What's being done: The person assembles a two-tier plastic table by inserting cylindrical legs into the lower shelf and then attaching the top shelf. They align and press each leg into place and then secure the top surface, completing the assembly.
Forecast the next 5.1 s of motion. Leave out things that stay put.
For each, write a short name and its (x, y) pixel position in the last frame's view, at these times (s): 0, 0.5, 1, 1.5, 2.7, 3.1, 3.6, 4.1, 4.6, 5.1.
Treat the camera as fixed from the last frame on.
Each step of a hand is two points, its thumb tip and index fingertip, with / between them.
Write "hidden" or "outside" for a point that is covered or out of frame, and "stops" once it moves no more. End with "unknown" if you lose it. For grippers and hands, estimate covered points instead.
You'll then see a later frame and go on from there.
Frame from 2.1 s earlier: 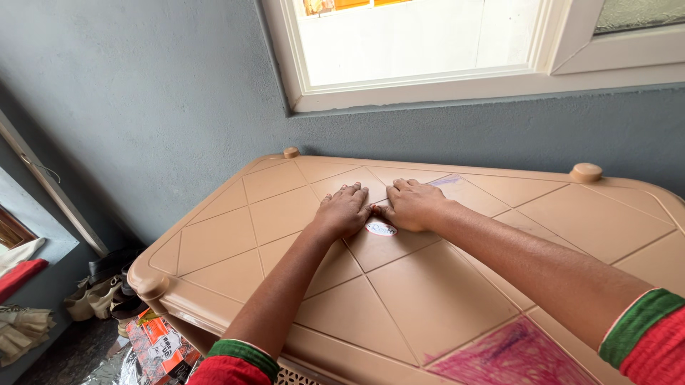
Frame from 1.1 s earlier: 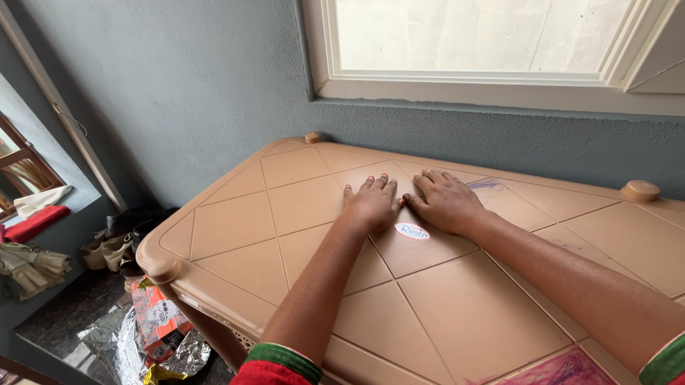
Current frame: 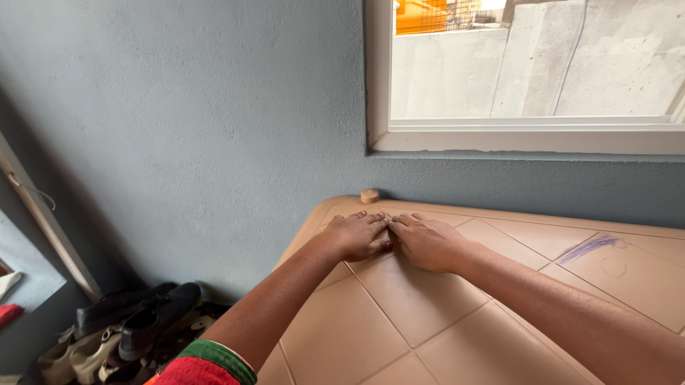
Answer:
tan plastic table top: (503, 305) (469, 296) (447, 274) (448, 280) (450, 290) (459, 299) (493, 323) (547, 342) (602, 358) (612, 366)
left hand: (390, 245)/(386, 218) (377, 225)/(375, 209) (376, 211)/(365, 199) (337, 207)/(347, 209) (341, 241)/(354, 242) (342, 239)/(354, 240) (321, 226)/(321, 218) (379, 277)/(376, 254) (429, 337)/(411, 298) (481, 379)/(459, 331)
right hand: (400, 240)/(394, 228) (389, 204)/(392, 198) (376, 198)/(386, 197) (374, 198)/(384, 199) (367, 215)/(391, 222) (365, 217)/(390, 219) (366, 217)/(371, 212) (385, 273)/(388, 257) (437, 320)/(441, 285) outside/(493, 338)

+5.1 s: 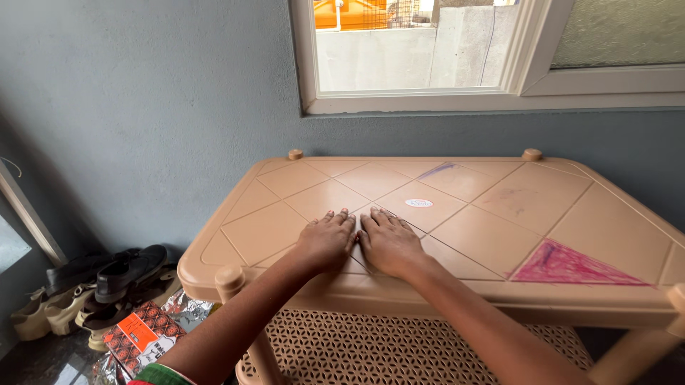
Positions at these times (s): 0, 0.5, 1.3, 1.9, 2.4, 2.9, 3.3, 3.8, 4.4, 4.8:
tan plastic table top: (423, 219) (427, 224) (412, 227) (409, 229) (411, 223) (412, 233) (424, 230) (432, 232) (423, 224) (429, 226)
left hand: (356, 235)/(350, 217) (324, 258)/(317, 255) (272, 247)/(267, 251) (288, 259)/(284, 230) (286, 250)/(286, 240) (286, 250)/(280, 243) (294, 246)/(291, 237) (510, 285)/(493, 254) (680, 260)/(616, 248) (668, 263)/(617, 245)
right hand: (362, 232)/(366, 215) (346, 274)/(355, 251) (246, 345)/(270, 312) (229, 305)/(251, 284) (239, 304)/(265, 305) (302, 294)/(328, 263) (446, 292)/(472, 267) (576, 320)/(595, 290) (602, 332)/(620, 312) (596, 326)/(603, 314)

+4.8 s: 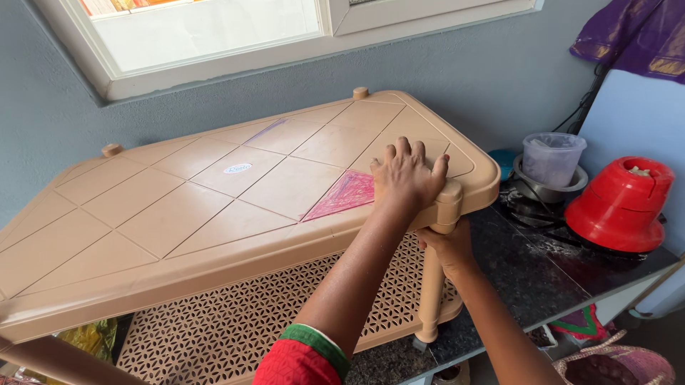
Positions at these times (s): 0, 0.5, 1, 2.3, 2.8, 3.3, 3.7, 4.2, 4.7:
tan plastic table top: (244, 184) (242, 186) (242, 186) (255, 186) (268, 186) (272, 200) (277, 199) (272, 202) (270, 194)
left hand: (444, 157)/(416, 154) (446, 153)/(422, 165) (434, 188)/(427, 179) (212, 191)/(192, 172) (148, 185)/(120, 177) (223, 164)/(195, 151) (320, 143)/(304, 127) (309, 149)/(292, 133) (264, 164)/(246, 145)
right hand: (414, 230)/(419, 218) (413, 220)/(431, 210) (456, 242)/(466, 228) (263, 197)/(282, 171) (364, 152)/(385, 131) (363, 136)/(378, 116) (356, 138)/(366, 118) (327, 144)/(335, 126) (268, 168)/(271, 147)

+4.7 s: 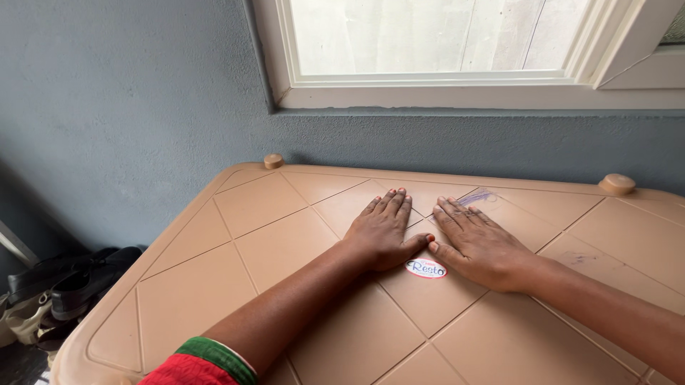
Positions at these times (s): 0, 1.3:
tan plastic table top: (423, 278) (401, 276)
left hand: (428, 236)/(404, 194) (282, 240)/(276, 202)
right hand: (434, 246)/(438, 209) (286, 249)/(291, 216)

